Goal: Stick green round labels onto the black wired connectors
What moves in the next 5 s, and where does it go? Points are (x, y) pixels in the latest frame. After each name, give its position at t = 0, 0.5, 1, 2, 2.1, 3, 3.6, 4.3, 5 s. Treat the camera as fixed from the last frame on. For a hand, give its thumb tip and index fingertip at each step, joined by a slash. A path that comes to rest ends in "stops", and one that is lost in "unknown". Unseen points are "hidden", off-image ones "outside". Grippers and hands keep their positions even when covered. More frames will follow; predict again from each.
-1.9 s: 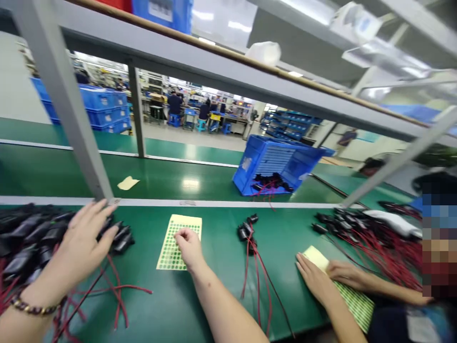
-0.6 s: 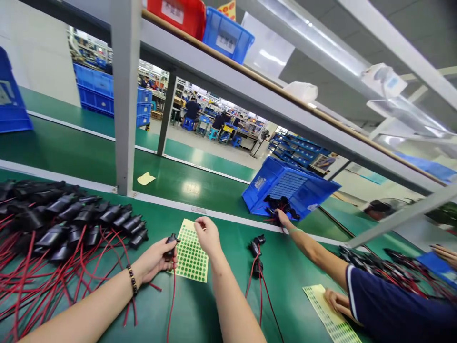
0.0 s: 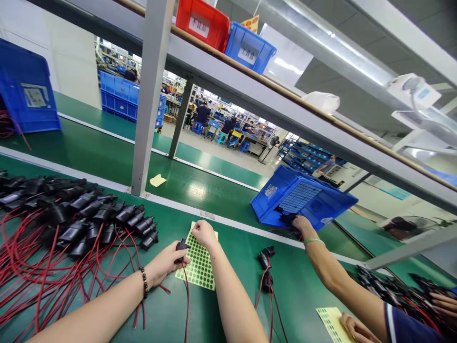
black wired connector: (181, 251) (185, 254) (185, 256) (185, 261) (186, 261) (183, 248) (153, 237) (150, 217) hidden
left hand: (188, 250)/(187, 250) (190, 260)/(190, 249) (190, 262)/(192, 252) (190, 266)/(194, 258) (191, 266)/(194, 257) (185, 254)/(188, 242) (151, 245)/(160, 225) (149, 224)/(154, 211) (194, 269)/(204, 249)
right hand: (196, 231)/(194, 233) (199, 250)/(199, 257) (196, 255)/(194, 261) (196, 263)/(196, 253) (195, 263)/(195, 253) (195, 252)/(194, 247) (190, 254)/(190, 253) (187, 253)/(187, 256) (187, 256)/(187, 257)

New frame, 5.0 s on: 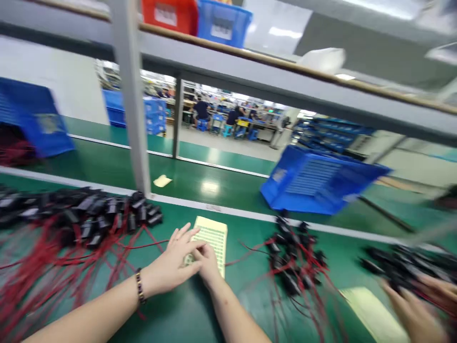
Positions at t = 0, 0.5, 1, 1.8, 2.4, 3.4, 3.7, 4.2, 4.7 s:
yellow sheet of green round labels: (209, 243) (209, 243) (209, 243) (207, 247) (215, 223) (219, 273) (218, 271) stops
black wired connector: hidden hidden (271, 248) (190, 244) (183, 263) (178, 264) stops
left hand: (196, 259)/(205, 240) (198, 252)/(198, 253) (198, 258)/(199, 263) (197, 248)/(195, 255) (181, 271)/(183, 263) (207, 305)/(203, 309) (207, 296)/(203, 295) (208, 296)/(203, 293) (207, 293)/(204, 290)
right hand: (192, 248)/(192, 249) (253, 247)/(254, 242) (271, 251)/(274, 250) (224, 225)/(227, 223) (232, 208)/(231, 209) (229, 312)/(226, 317) (226, 304)/(232, 305) (226, 299)/(230, 300) (225, 302)/(229, 299)

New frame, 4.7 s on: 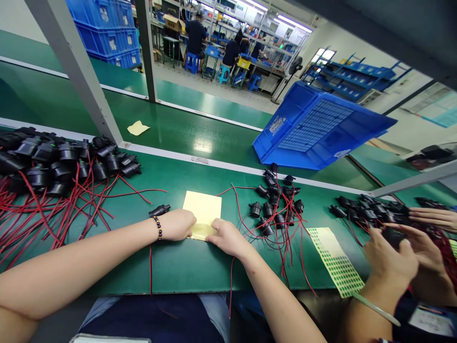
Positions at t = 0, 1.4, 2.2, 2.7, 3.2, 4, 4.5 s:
left hand: (191, 233)/(188, 230) (184, 228)/(183, 229) (184, 227)/(184, 228) (187, 233)/(205, 238) unknown
right hand: (207, 239)/(212, 236) (214, 237)/(220, 237) (216, 234)/(216, 235) (214, 235)/(217, 232) (212, 236)/(219, 232) (217, 233)/(217, 232) (218, 235)/(215, 230)

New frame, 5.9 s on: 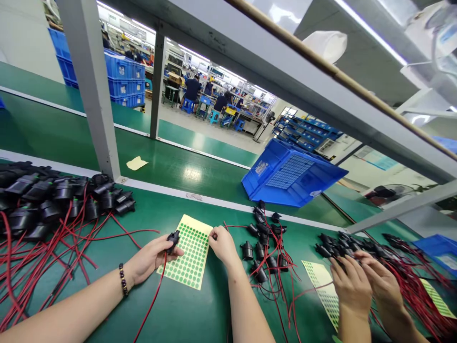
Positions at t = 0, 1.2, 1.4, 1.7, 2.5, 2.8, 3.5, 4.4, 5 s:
black wired connector: (172, 241) (174, 249) (174, 248) (174, 249) (177, 252) (176, 251) (132, 232) (97, 223) (97, 223)
left hand: (175, 242)/(180, 242) (177, 255)/(179, 244) (177, 256)/(179, 244) (175, 258)/(179, 244) (171, 260)/(179, 245) (172, 260)/(180, 244) (137, 243)/(141, 232) (159, 267)/(161, 251) (166, 262)/(179, 252)
right hand: (214, 238)/(211, 239) (181, 248)/(180, 252) (180, 248)/(180, 253) (180, 249)/(181, 254) (178, 255)/(180, 244) (179, 256)/(180, 243) (188, 243)/(189, 236) (231, 247)/(227, 239) (185, 273)/(177, 248)

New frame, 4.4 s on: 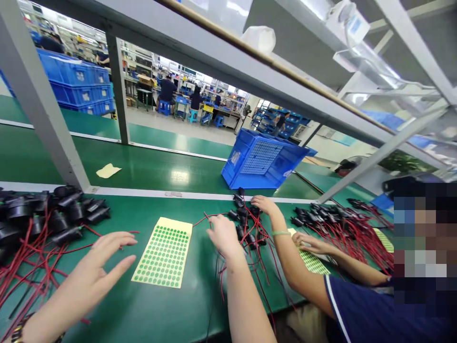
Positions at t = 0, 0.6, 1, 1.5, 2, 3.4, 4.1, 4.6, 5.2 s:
black wired connector: hidden (156, 250) (141, 252) (143, 253) (145, 257) (147, 255) (147, 256) (146, 255) (109, 236)
left hand: (133, 257)/(135, 244) (140, 252)/(155, 242) (144, 249)/(149, 252) (146, 252)/(151, 251) (147, 260)/(144, 248) (143, 264)/(150, 246) (141, 264)/(150, 246) (144, 263)/(152, 246) (104, 241)/(107, 232)
right hand: (210, 231)/(207, 225) (162, 260)/(150, 238) (192, 228)/(188, 229) (187, 233)/(185, 236) (151, 247)/(153, 251) (150, 254)/(150, 256) (148, 261)/(147, 248) (151, 259)/(152, 248) (163, 237)/(164, 236)

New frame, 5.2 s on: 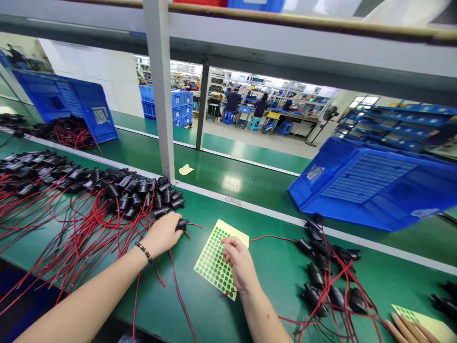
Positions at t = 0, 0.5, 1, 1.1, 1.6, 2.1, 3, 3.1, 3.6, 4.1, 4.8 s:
black wired connector: (181, 225) (175, 221) (170, 217) stops
black wired connector: (313, 299) (313, 299) (298, 288) (269, 274) (205, 246) (206, 247) (207, 249) (208, 250) (208, 250) (208, 251) (211, 253)
left hand: (180, 228)/(182, 222) (196, 236)/(198, 221) (211, 255)/(215, 248) (213, 259)/(220, 250) (211, 247)/(213, 250) (213, 251)/(215, 250) (208, 254)/(212, 243) (208, 254)/(212, 244) (207, 257)/(213, 244) (206, 258)/(213, 245) (205, 259)/(214, 249)
right hand: (224, 245)/(225, 244) (248, 253)/(242, 255) (301, 297)/(293, 283) (265, 284)/(262, 263) (248, 241)/(242, 240) (244, 246)/(240, 248) (214, 248)/(212, 253) (213, 248)/(211, 254) (213, 250)/(213, 255) (214, 253)/(213, 254) (212, 257)/(212, 247)

